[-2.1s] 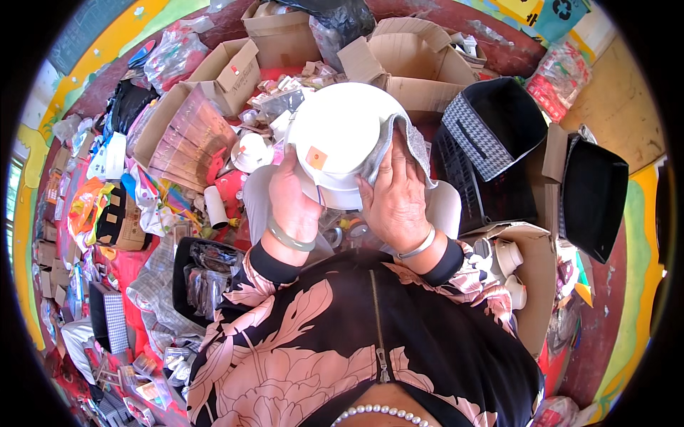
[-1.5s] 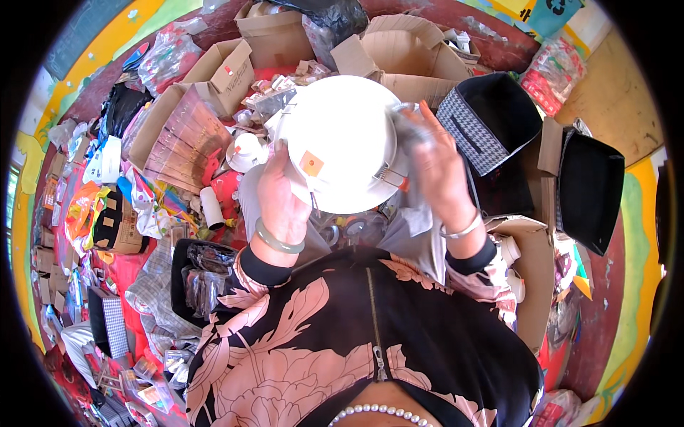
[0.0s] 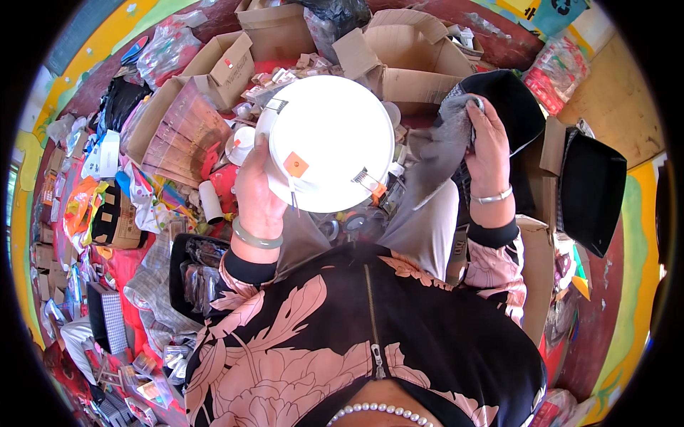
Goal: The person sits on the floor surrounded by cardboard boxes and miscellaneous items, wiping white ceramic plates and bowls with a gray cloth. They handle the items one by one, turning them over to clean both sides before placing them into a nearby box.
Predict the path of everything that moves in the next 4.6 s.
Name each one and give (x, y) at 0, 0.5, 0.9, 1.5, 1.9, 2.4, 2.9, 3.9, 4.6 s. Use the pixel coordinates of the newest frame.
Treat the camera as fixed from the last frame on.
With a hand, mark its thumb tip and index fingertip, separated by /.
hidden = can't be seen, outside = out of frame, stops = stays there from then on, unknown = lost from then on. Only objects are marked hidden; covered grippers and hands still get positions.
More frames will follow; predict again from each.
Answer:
white round recessed light fixture: (326, 142) (327, 133) (355, 167) (354, 177) (343, 159) (345, 156) (334, 136) (328, 122) (329, 116)
gray cloth: (442, 144) (392, 146) (416, 128) (405, 132) (455, 144) (377, 152) (458, 166) (391, 215) (392, 196)
left hand: (262, 142)/(281, 124) (264, 144)/(282, 124) (285, 150)/(308, 143) (297, 152)/(318, 147) (289, 143)/(307, 138) (309, 151)/(325, 142) (275, 137)/(289, 120) (268, 136)/(283, 118) (276, 138)/(289, 118)
right hand: (471, 103)/(463, 97) (394, 160)/(402, 139) (418, 131)/(424, 115) (411, 140)/(411, 125) (475, 142)/(483, 125) (385, 147)/(387, 122) (474, 134)/(476, 129) (391, 184)/(377, 174) (388, 155)/(396, 150)

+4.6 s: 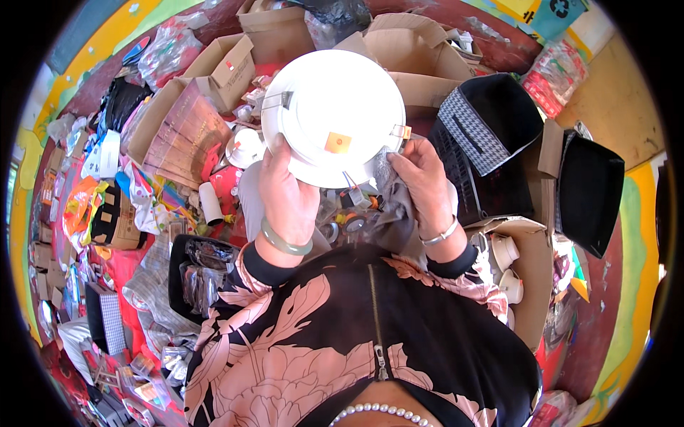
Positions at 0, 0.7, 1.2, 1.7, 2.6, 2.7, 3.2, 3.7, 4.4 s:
white round recessed light fixture: (332, 117) (339, 120) (333, 124) (337, 140) (342, 182) (331, 163) (336, 155) (374, 195) (345, 170)
gray cloth: (393, 197) (394, 183) (414, 146) (405, 186) (464, 150) (466, 153) (397, 161) (419, 161) (436, 165)
left hand: (280, 138)/(292, 119) (276, 140)/(290, 121) (264, 150)/(274, 123) (281, 150)/(292, 130) (281, 165)/(294, 158) (271, 159)/(285, 149) (277, 166)/(289, 149) (338, 187)/(344, 185) (307, 151)/(320, 154)
right hand: (390, 157)/(398, 153) (402, 157)/(408, 149) (429, 136)/(432, 127) (408, 184)/(393, 171) (477, 126)/(469, 118) (475, 129)/(469, 123) (399, 168)/(405, 152) (425, 151)/(422, 131) (444, 149)/(445, 148)

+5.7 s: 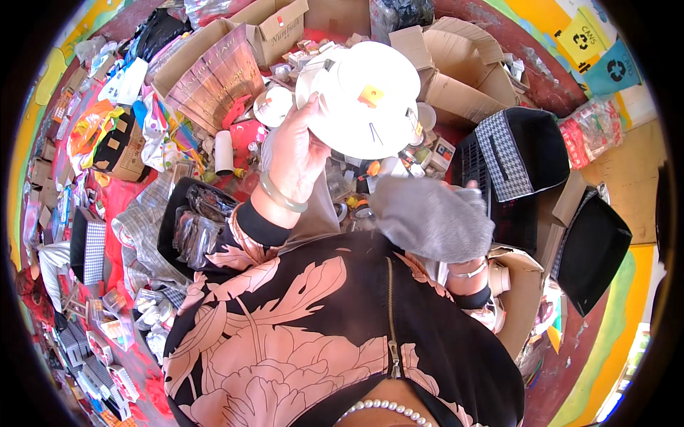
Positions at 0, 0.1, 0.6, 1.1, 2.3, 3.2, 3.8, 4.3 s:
white round recessed light fixture: (361, 98) (361, 99) (424, 115) (403, 170) (379, 106) (444, 137) (413, 128) (432, 151)
gray cloth: (432, 218) (442, 206) (456, 185) (472, 172) (433, 186) (430, 210) (442, 154) (429, 223)
left hand: (314, 98)/(321, 87) (315, 100)/(321, 89) (370, 125)/(386, 112) (367, 109)/(380, 123) (322, 85)/(345, 88) (423, 140)/(412, 146) (373, 101)/(383, 116) (392, 141)/(387, 143)
right hand: (467, 198)/(433, 190) (488, 179)/(457, 175) (451, 165)/(440, 148) (441, 178)/(439, 150) (447, 159)/(441, 151) (452, 158)/(486, 134) (430, 193)/(428, 178) (473, 169)/(470, 142)

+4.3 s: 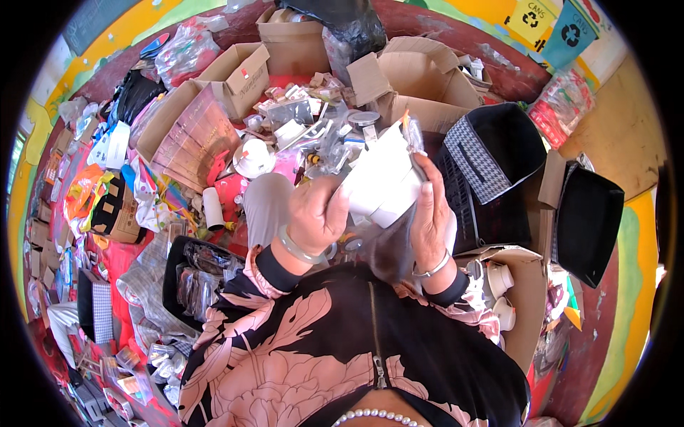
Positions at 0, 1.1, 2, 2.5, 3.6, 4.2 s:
white round recessed light fixture: (382, 177) (368, 183) (340, 186) (349, 213) (366, 159) (343, 158)
gray cloth: (395, 243) (377, 232) (457, 170) (415, 199) (396, 178) (415, 199)
left hand: (340, 178)/(339, 181) (344, 182)/(340, 188) (278, 165)/(293, 154) (297, 173)/(315, 186) (350, 197)/(354, 168) (302, 190)/(325, 163)
right hand: (425, 184)/(420, 159) (390, 193)/(379, 166) (474, 158)/(453, 143) (391, 175)/(385, 179) (378, 211)/(375, 188) (471, 167)/(460, 158)

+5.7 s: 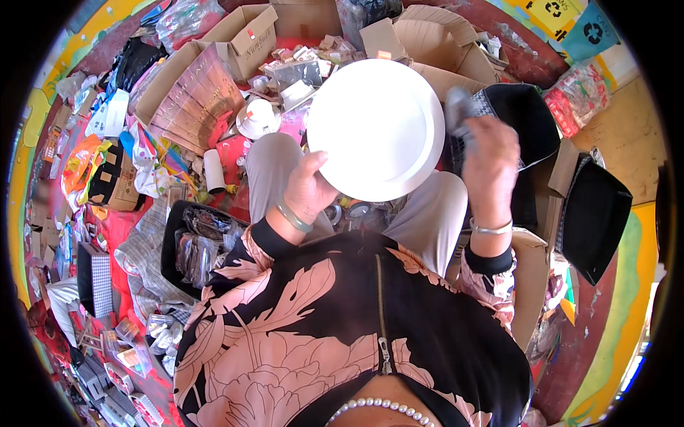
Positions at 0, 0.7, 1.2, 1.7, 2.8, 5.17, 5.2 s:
white round recessed light fixture: (375, 129) (369, 120) (386, 104) (371, 113) (402, 161) (384, 145) (383, 145)
gray cloth: (461, 117) (369, 160) (405, 129) (353, 141) (374, 123) (417, 138) (409, 148)
left hand: (323, 153)/(347, 130) (321, 135)/(343, 121) (306, 118)/(347, 96) (328, 129)/(351, 123) (377, 195)/(378, 146) (360, 180)/(357, 138) (358, 180)/(357, 139)
right hand: (473, 145)/(467, 126) (382, 195)/(361, 167) (417, 167)/(405, 144) (368, 187)/(357, 158) (399, 171)/(386, 138) (416, 168)/(415, 138) (411, 174)/(409, 144)

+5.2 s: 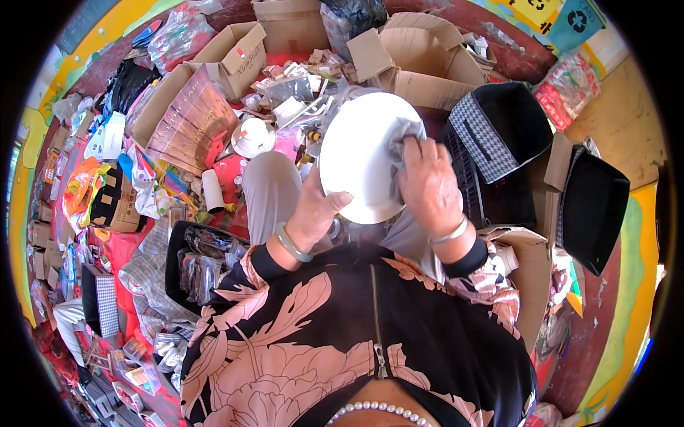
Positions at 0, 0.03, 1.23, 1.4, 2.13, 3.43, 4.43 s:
white round recessed light fixture: (371, 158) (370, 158) (367, 145) (364, 154) (329, 130) (383, 179) (376, 166)
gray cloth: (404, 147) (397, 158) (358, 166) (390, 161) (379, 224) (426, 172) (457, 193)
left hand: (349, 195)/(345, 153) (348, 195)/(345, 153) (327, 192)/(336, 149) (327, 193)/(331, 148) (279, 154)/(300, 131) (354, 227)/(378, 163) (334, 174)/(333, 142)
right hand: (406, 177)/(402, 148) (401, 183)/(397, 155) (366, 197)/(354, 189) (394, 204)/(384, 203) (401, 236)/(384, 218) (428, 208)/(426, 194) (461, 191)/(462, 174)

